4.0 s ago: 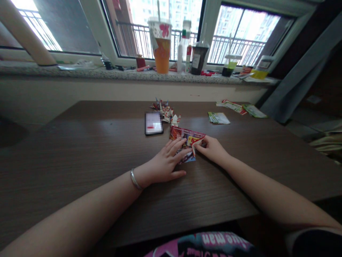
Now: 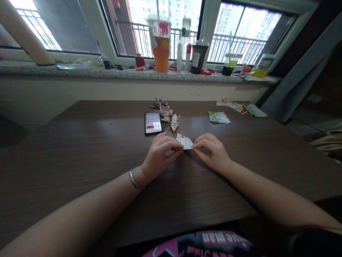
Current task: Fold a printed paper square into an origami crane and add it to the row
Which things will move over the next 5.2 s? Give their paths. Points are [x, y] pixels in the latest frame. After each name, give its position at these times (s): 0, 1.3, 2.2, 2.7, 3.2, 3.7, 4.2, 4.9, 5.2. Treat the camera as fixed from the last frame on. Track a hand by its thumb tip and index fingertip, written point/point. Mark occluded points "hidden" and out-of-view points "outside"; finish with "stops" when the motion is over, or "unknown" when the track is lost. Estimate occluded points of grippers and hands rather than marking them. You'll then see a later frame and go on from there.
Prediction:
left hand: [182, 151]/[182, 149] [180, 149]/[181, 147] [180, 152]/[180, 154] [182, 152]/[181, 154] [182, 153]/[180, 155] [181, 153]/[181, 154] [182, 153]/[179, 157] [178, 150]/[175, 151] [174, 145]/[170, 146]

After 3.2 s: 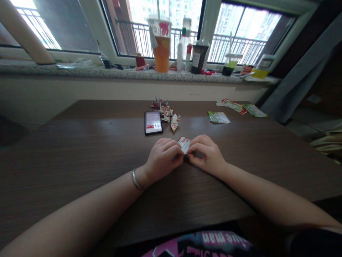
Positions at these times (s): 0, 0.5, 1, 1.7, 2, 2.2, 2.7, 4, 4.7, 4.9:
printed paper square: [184, 145] [187, 141] [186, 141] [188, 141] [190, 140] [190, 139] [187, 139] [182, 145] stops
left hand: [182, 153]/[180, 156] [182, 153]/[181, 154] [182, 153]/[179, 157] [178, 150]/[175, 151] [174, 146]/[170, 146] [173, 144]/[169, 145] [171, 141]/[173, 140] [172, 146]/[175, 140] [173, 146]/[174, 148] [177, 152]/[179, 155]
right hand: [190, 152]/[188, 154] [190, 152]/[188, 154] [191, 152]/[190, 154] [194, 150]/[194, 152] [198, 147]/[198, 149] [199, 146]/[199, 149] [194, 149]/[193, 151] [190, 157]/[188, 156] [190, 160]/[184, 158] [190, 160]/[185, 158]

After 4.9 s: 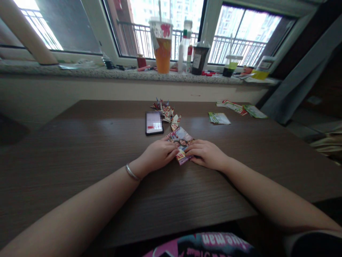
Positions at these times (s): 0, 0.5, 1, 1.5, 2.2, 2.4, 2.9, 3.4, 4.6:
left hand: [178, 151]/[180, 154] [179, 157]/[180, 158] [182, 160]/[185, 159] [182, 163]/[187, 160] [185, 166]/[188, 163] [184, 167]/[189, 162] [182, 169]/[191, 161] [183, 171]/[193, 161] [183, 176]/[192, 159]
right hand: [190, 159]/[186, 157] [192, 156]/[188, 154] [190, 152]/[188, 152] [192, 148]/[191, 148] [190, 149]/[193, 144] [191, 147]/[193, 144] [193, 143]/[196, 144] stops

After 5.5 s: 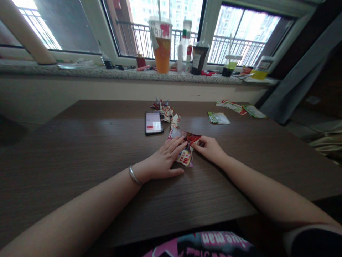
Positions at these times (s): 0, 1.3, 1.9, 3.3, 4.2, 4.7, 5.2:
left hand: [182, 171]/[188, 144] [180, 151]/[182, 134] [182, 150]/[183, 147] [183, 151]/[185, 149] [184, 151]/[185, 148] [182, 148]/[182, 149] [183, 149]/[182, 149]
right hand: [192, 145]/[190, 143] [194, 150]/[188, 147] [190, 150]/[188, 149] [193, 150]/[192, 150] stops

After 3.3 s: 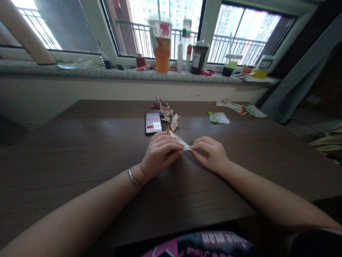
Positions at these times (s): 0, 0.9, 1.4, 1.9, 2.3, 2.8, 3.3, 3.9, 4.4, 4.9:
left hand: [182, 152]/[184, 150] [183, 152]/[184, 149] [181, 149]/[181, 150] [182, 150]/[181, 150] [181, 151]/[181, 153] [182, 151]/[182, 152] [185, 152]/[184, 153] [184, 152]/[182, 153] [182, 152]/[179, 156] [182, 152]/[178, 155]

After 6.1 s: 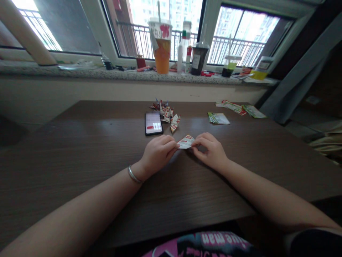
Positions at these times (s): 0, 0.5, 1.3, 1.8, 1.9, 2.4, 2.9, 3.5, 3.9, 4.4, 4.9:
left hand: [178, 148]/[176, 149] [173, 142]/[175, 140] [176, 147]/[177, 146] [175, 145]/[179, 140] [172, 144]/[177, 139] [172, 143]/[171, 143] [177, 149]/[177, 149] [179, 156]/[180, 159] [182, 158]/[179, 160] [181, 161]/[187, 160] [182, 163]/[189, 161]
right hand: [194, 147]/[193, 147] [197, 146]/[197, 148] [195, 145]/[192, 141] [193, 148]/[189, 146] [192, 150]/[189, 149] [190, 155]/[189, 156] [190, 156]/[189, 156] [190, 154]/[189, 155] [190, 152]/[189, 153] [189, 151]/[189, 151] [191, 149]/[190, 151]

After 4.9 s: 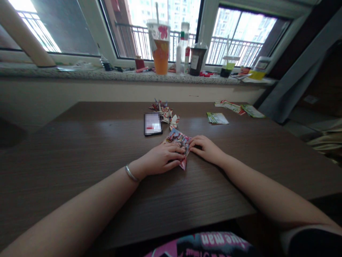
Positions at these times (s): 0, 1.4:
left hand: [181, 163]/[188, 161] [184, 174]/[190, 160]

